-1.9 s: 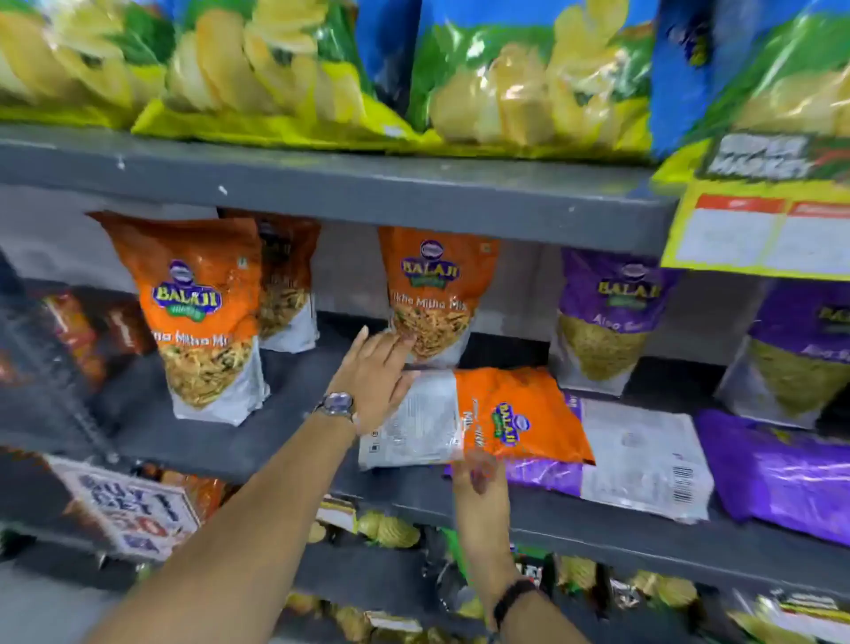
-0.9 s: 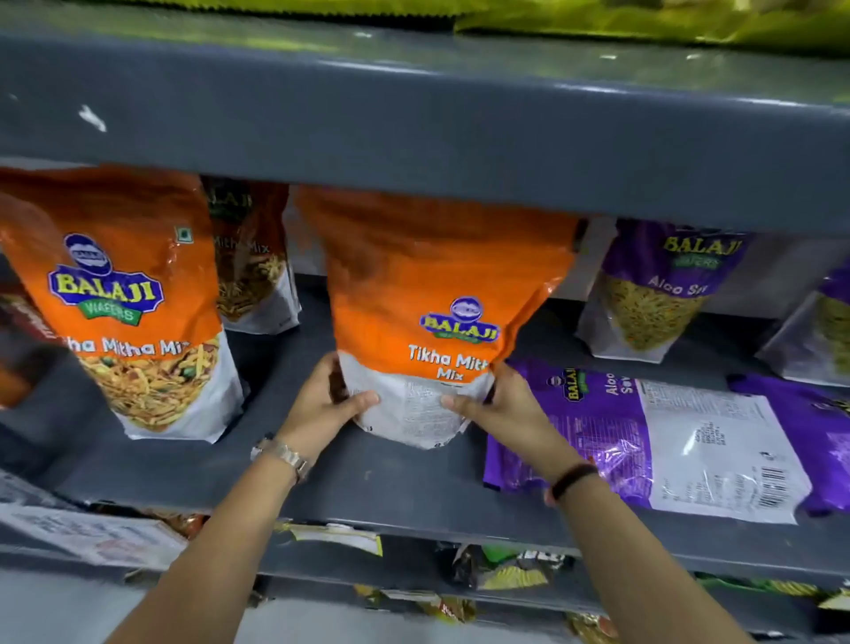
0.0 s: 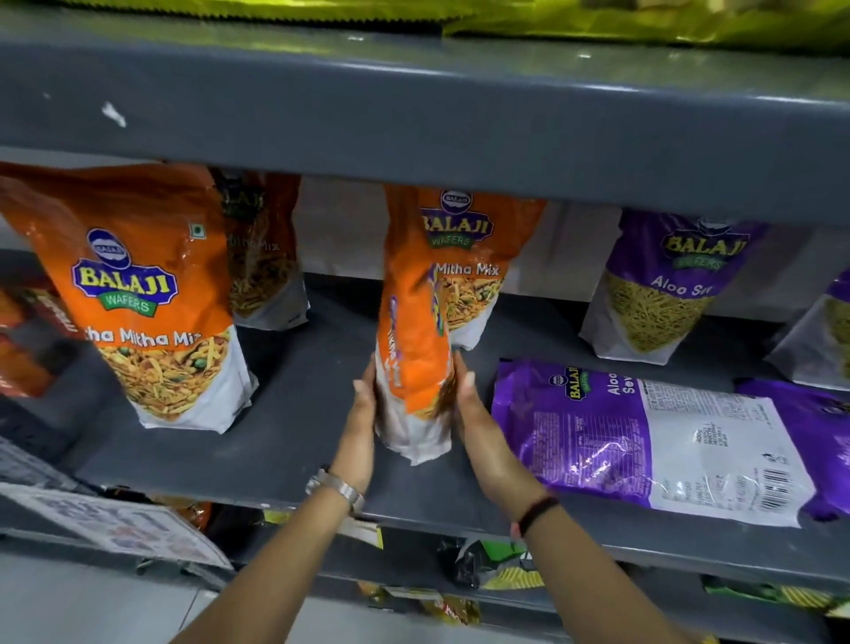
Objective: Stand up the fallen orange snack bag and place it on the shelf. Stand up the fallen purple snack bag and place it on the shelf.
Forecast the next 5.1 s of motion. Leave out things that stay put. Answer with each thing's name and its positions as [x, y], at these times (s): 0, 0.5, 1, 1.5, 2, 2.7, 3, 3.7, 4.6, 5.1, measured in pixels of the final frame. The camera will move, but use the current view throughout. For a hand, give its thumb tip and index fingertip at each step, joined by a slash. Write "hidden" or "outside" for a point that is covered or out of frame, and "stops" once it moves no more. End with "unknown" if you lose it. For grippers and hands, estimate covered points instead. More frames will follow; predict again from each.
orange Balaji Tikha Mitha Mix bag: [416, 356] [411, 319] [417, 313] [415, 322] [415, 322] [415, 322] [415, 322] [415, 322] [415, 322] hidden
purple Balaji Aloo Sev bag: [648, 441] [648, 441] [648, 441] [606, 436] [631, 412] [671, 344] [691, 354] [685, 346] [677, 345] [677, 345]
purple Balaji Aloo Sev bag: [813, 438] [813, 438] [813, 438] [813, 438] [813, 438] [813, 438] [813, 438] [813, 438] [813, 438] [730, 459]
left hand: [380, 356]/[395, 346] [380, 386]/[367, 360] [395, 417]/[356, 357] [540, 466]/[521, 477] [663, 454]/[645, 433] [684, 414]/[623, 394] [654, 409]/[607, 384] [685, 405]/[607, 365] [693, 460]/[678, 455] outside/[806, 478]
right hand: [454, 372]/[434, 349] [467, 361]/[458, 341] [422, 420]/[458, 361] [661, 384]/[648, 363] [721, 419]/[715, 399] [779, 375]/[711, 368] [802, 392]/[714, 383] [816, 408]/[718, 373] outside outside

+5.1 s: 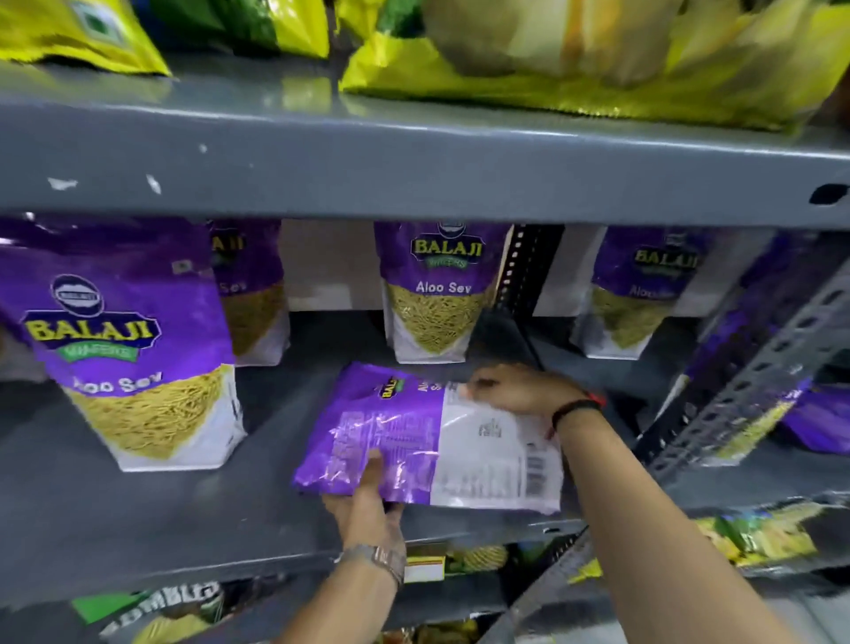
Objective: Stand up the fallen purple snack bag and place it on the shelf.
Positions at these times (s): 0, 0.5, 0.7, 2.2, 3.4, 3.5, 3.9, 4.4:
purple Balaji Aloo Sev bag: [432, 442] [419, 354] [444, 344] [459, 355] [469, 366] [468, 367] [471, 367] [136, 469]
left hand: [385, 455]/[345, 455] [371, 358]/[380, 347] [383, 333]/[398, 337] [418, 398]/[428, 389] [433, 495]/[402, 443] [433, 496]/[402, 440] [435, 494]/[402, 437] [152, 476]/[74, 451]
right hand: [462, 389]/[467, 394] [483, 382]/[492, 320] [472, 409]/[486, 367] [525, 372]/[505, 345] [476, 488]/[494, 431] [476, 489]/[491, 435] [474, 492]/[496, 436] [264, 496]/[286, 441]

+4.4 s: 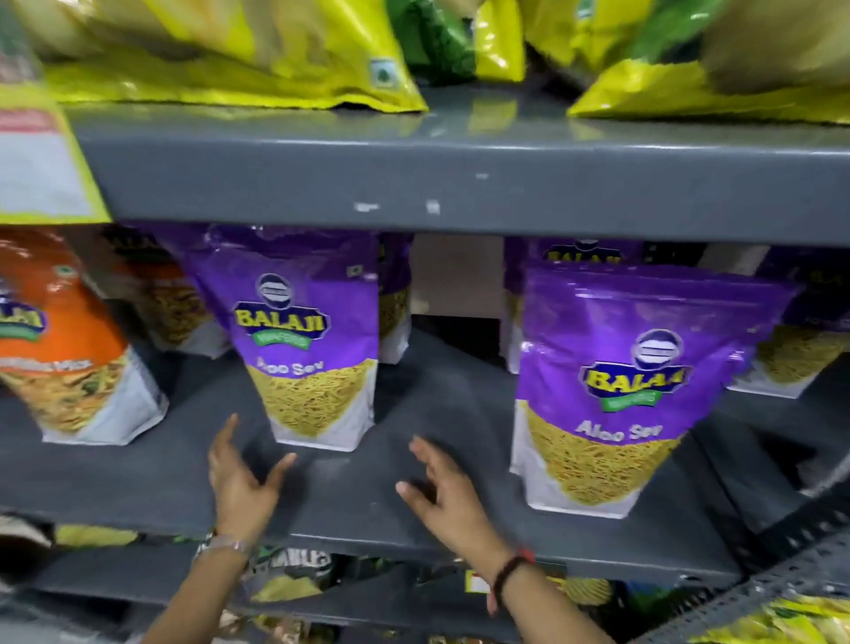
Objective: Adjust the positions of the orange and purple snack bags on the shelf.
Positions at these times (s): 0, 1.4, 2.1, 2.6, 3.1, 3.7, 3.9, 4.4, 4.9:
orange Balaji Tikha Mitha Mix bag: [60, 339] [60, 339] [60, 339] [77, 340] [75, 348] [68, 348] [73, 349] [7, 348] [7, 348]
purple Balaji Aloo Sev bag: [292, 335] [300, 361] [280, 365] stops
left hand: [300, 450]/[241, 419] [267, 474]/[250, 417] [33, 439]/[27, 389] [10, 454]/[59, 411] [18, 463]/[62, 419] outside/[55, 420] [5, 463]/[59, 418] outside outside
right hand: [388, 485]/[406, 437] [334, 480]/[388, 433] [56, 447]/[150, 380] [90, 459]/[141, 417] [84, 470]/[143, 429] [84, 470]/[146, 432] [92, 471]/[148, 430] [20, 488]/[42, 472] outside

